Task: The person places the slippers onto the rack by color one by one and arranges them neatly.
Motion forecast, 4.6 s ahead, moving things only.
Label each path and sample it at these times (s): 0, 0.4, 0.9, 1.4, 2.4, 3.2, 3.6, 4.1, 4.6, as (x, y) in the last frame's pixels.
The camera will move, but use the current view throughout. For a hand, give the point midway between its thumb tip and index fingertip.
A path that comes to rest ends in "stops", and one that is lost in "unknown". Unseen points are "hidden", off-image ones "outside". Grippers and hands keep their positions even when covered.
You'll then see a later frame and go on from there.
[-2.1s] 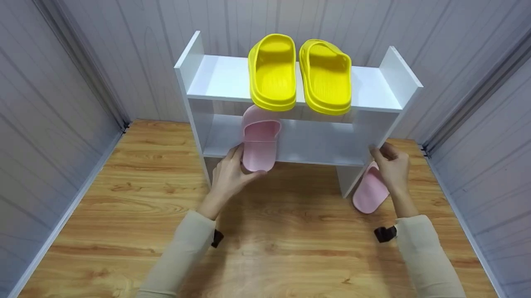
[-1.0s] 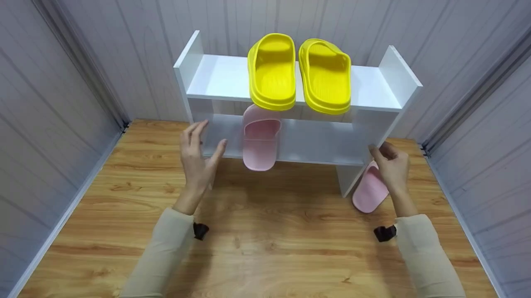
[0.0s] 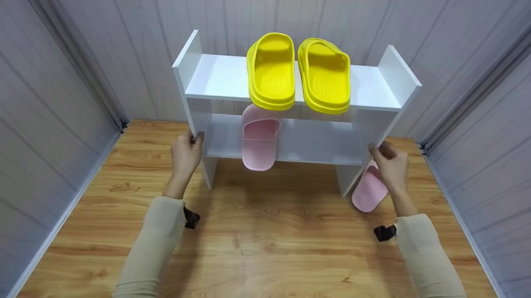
right hand: (370, 143) (399, 137) (403, 161) (390, 173) (377, 181) (374, 185) (374, 185) stops

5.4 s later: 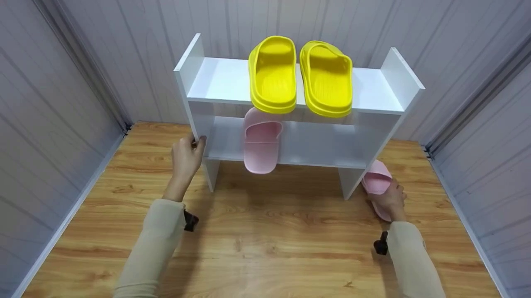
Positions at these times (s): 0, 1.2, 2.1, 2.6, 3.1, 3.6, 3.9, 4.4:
pink slipper: (380, 190) (384, 190) (395, 198) (397, 205) (393, 215) (375, 211) (366, 205) (356, 193)
right hand: (378, 186) (383, 186) (394, 195) (399, 202) (394, 211) (381, 209) (376, 205) (368, 195)

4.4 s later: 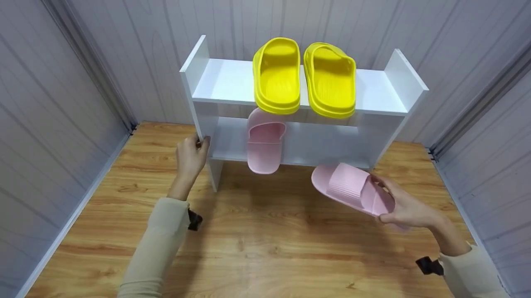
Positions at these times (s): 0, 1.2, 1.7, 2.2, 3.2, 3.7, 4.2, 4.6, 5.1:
pink slipper: (359, 194) (354, 172) (351, 170) (350, 167) (351, 166) (351, 166) (348, 164) (339, 158) (332, 151)
right hand: (371, 196) (360, 178) (354, 175) (351, 173) (360, 174) (370, 193) (363, 188) (354, 182) (346, 178)

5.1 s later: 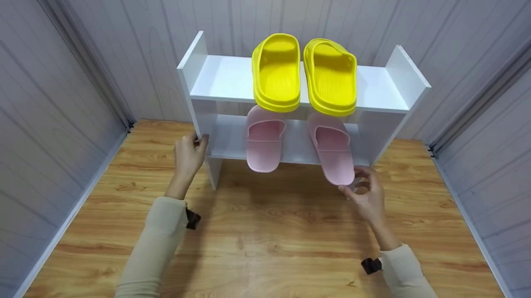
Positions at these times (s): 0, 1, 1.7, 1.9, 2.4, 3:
pink slipper: (332, 149) (326, 143) (323, 142) (321, 141) (316, 140) (315, 140)
right hand: (346, 176) (337, 168) (333, 162) (331, 162) (327, 162) unknown

